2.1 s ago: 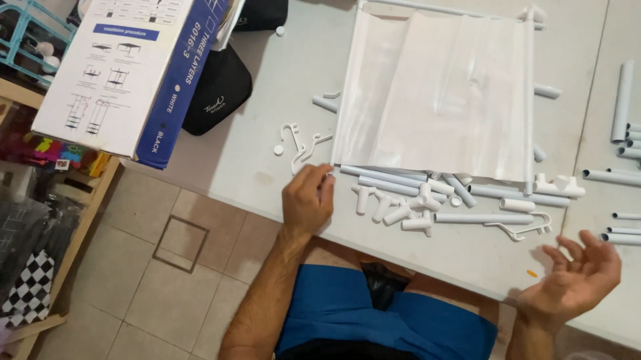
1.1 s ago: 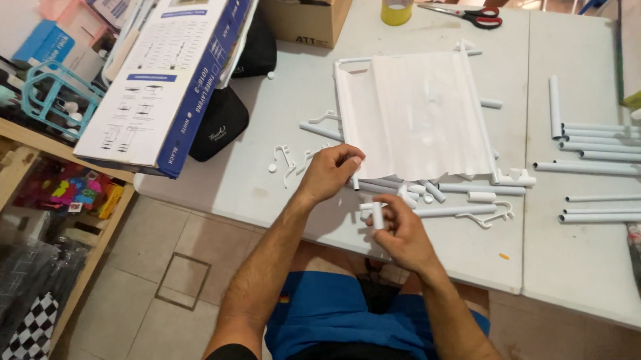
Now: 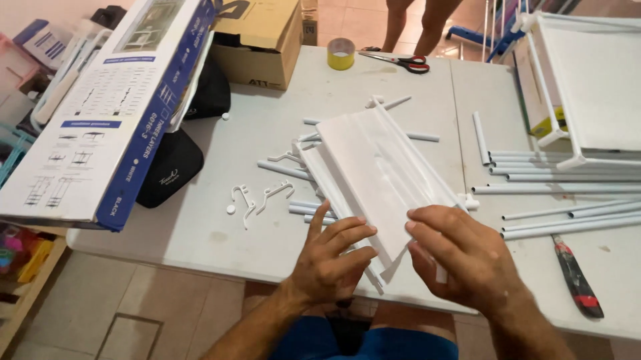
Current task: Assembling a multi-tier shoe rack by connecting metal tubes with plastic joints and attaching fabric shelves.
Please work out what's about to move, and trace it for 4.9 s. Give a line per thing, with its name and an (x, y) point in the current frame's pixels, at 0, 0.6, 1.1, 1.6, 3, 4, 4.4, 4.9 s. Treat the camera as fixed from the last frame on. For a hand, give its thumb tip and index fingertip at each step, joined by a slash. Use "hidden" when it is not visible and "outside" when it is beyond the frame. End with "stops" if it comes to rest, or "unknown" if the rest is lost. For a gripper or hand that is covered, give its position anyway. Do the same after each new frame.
white fabric shelf with tube frame: (379, 180) (379, 180) (379, 180) (379, 180) (379, 180) (381, 161) (385, 158) (381, 161)
white plastic corner connector: (441, 272) (512, 250) (539, 272) hidden (414, 291) (475, 255) (484, 253) (488, 258)
left hand: (367, 258)/(373, 253) (345, 268)/(343, 187) outside/(380, 265) (276, 278)/(365, 234) (363, 279)/(369, 257) (443, 244)/(439, 228) (455, 243)/(447, 232) (450, 234)/(444, 238)
right hand: (413, 246)/(410, 231) (499, 221)/(514, 193) (515, 272)/(525, 233) (499, 247)/(482, 248) (394, 285)/(398, 280) (478, 265)/(468, 232) (501, 256)/(478, 231) (472, 252)/(475, 243)

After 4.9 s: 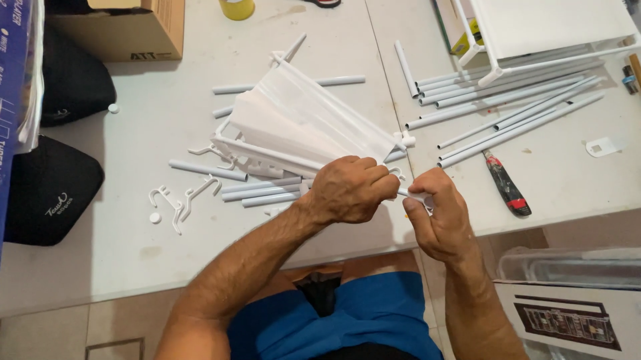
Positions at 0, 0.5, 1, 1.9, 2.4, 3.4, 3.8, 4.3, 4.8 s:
white fabric shelf with tube frame: (306, 120) (309, 121) (315, 122) (310, 122) (305, 120) (298, 157) (263, 162) (256, 168) (252, 161)
white plastic corner connector: (425, 200) (421, 196) (425, 201) (423, 210) (415, 211) (316, 268) (251, 292) (239, 290) hidden
left hand: (387, 183)/(383, 188) (383, 187)/(384, 194) (390, 192)/(388, 198) (404, 204)/(382, 199) (396, 205)/(378, 202) (299, 242)/(300, 242) (249, 270)/(245, 265) (184, 262)/(194, 251) (249, 256)/(259, 246)
right hand: (411, 196)/(412, 186) (407, 201)/(419, 197) (412, 204)/(420, 186) (436, 196)/(427, 209) (426, 193)/(421, 213) (350, 275)/(352, 241) (379, 232)/(379, 227) (388, 210)/(388, 208) (359, 181)/(361, 169)

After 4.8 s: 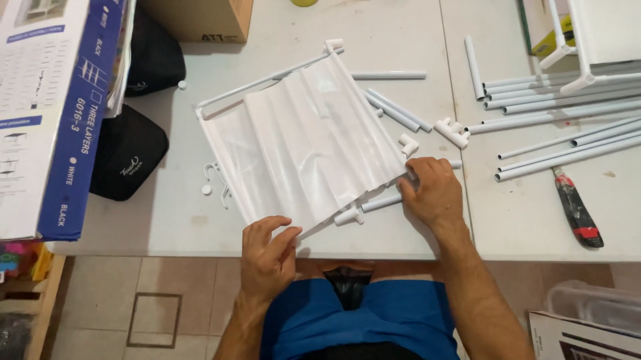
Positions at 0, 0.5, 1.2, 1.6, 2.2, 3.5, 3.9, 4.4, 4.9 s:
white fabric shelf with tube frame: (301, 145) (296, 148) (197, 164) (184, 182) (187, 197) (304, 153) stops
thin white metal tube: (571, 149) (571, 149) (571, 149) (571, 149) (571, 149) (622, 130) (602, 137) (542, 141) (376, 143)
left hand: (287, 236)/(297, 228) (297, 228)/(303, 218) (252, 220)/(248, 209) (219, 267)/(219, 247) (206, 274)/(198, 273) (363, 194)/(360, 171) (343, 204)/(345, 189) (351, 235)/(355, 221) (399, 236)/(404, 230)
right hand: (406, 179)/(410, 167) (388, 135)/(385, 134) (324, 229)/(315, 226) (365, 188)/(363, 190) (378, 236)/(375, 239) (553, 149)/(543, 146) (544, 159)/(543, 161) (577, 120)/(555, 116) (370, 111)/(365, 102)

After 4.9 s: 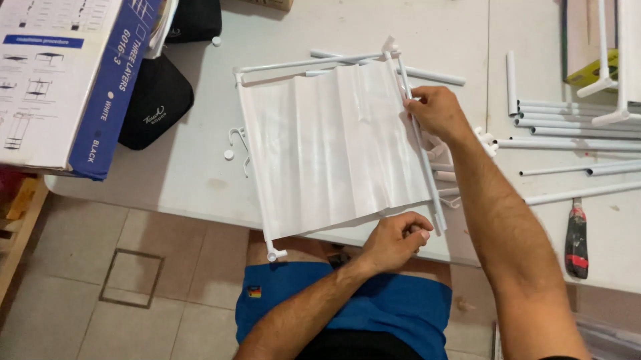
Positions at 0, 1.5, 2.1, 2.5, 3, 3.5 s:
white fabric shelf with tube frame: (335, 150) (335, 150) (348, 122) (343, 119) (358, 149) (349, 136)
white plastic corner connector: (274, 254) (274, 254) (302, 251) (306, 251) (304, 250) hidden
white plastic corner connector: (378, 209) (378, 209) (378, 209) (378, 209) (371, 218) (441, 235)
thin white metal tube: (419, 140) (603, 178) (556, 190) stops
left hand: (423, 235)/(429, 230) (380, 231)/(392, 218) (383, 163)/(381, 165) (368, 153)/(365, 158) (363, 178)/(357, 168) (386, 212)/(384, 206)
right hand: (409, 108)/(405, 98) (559, 182)/(552, 170) (399, 246)/(393, 238) (402, 231)/(397, 223) (384, 219)/(380, 205) (439, 240)/(445, 225)

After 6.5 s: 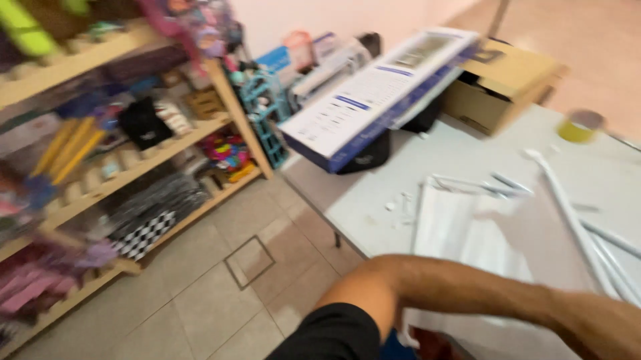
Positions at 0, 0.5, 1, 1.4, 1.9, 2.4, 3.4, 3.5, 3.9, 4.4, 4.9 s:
white fabric shelf with tube frame: (501, 235) (510, 265) (506, 264) (507, 260) (503, 261) (504, 262) (503, 265) (504, 263) (514, 262) (524, 259) (517, 260)
white plastic corner connector: (408, 338) (431, 345) (429, 346) (433, 347) (432, 348) (430, 350) (426, 349) (425, 349) (434, 350) (442, 353) (441, 353)
left hand: outside/(620, 352) outside outside outside outside outside outside outside outside outside outside
right hand: (616, 321)/(605, 311) outside outside outside outside outside outside outside outside outside outside

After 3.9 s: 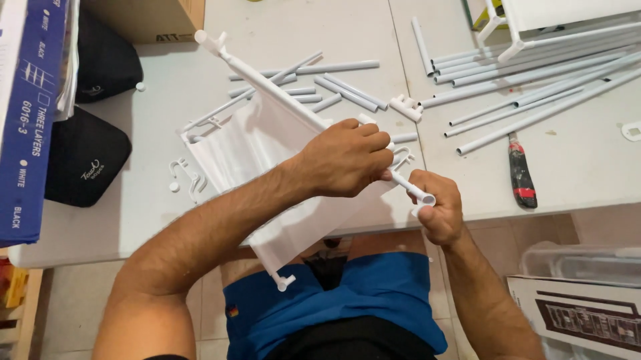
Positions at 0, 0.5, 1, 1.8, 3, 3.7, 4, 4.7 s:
white fabric shelf with tube frame: (275, 155) (276, 149) (275, 152) (286, 148) (309, 157) (306, 146) (307, 148) (315, 194)
white plastic corner connector: (283, 283) (286, 283) (288, 280) (285, 277) (259, 281) (239, 265) (241, 269) (235, 323)
white plastic corner connector: (422, 197) (425, 208) (419, 213) (397, 208) (427, 211) (425, 206) (427, 208) (419, 268)
left hand: (395, 178)/(376, 164) (395, 179)/(374, 167) (390, 190)/(365, 176) (402, 190)/(395, 169) (242, 254)/(254, 252) (228, 237)/(235, 233) (227, 240)/(237, 238) (224, 296)/(233, 291)
right hand: (421, 208)/(416, 207) (405, 207)/(420, 214) (400, 207)/(415, 219) (405, 193)/(395, 206) (431, 189)/(424, 207) (427, 185)/(425, 201) (430, 189)/(427, 198) (407, 277)/(403, 264)

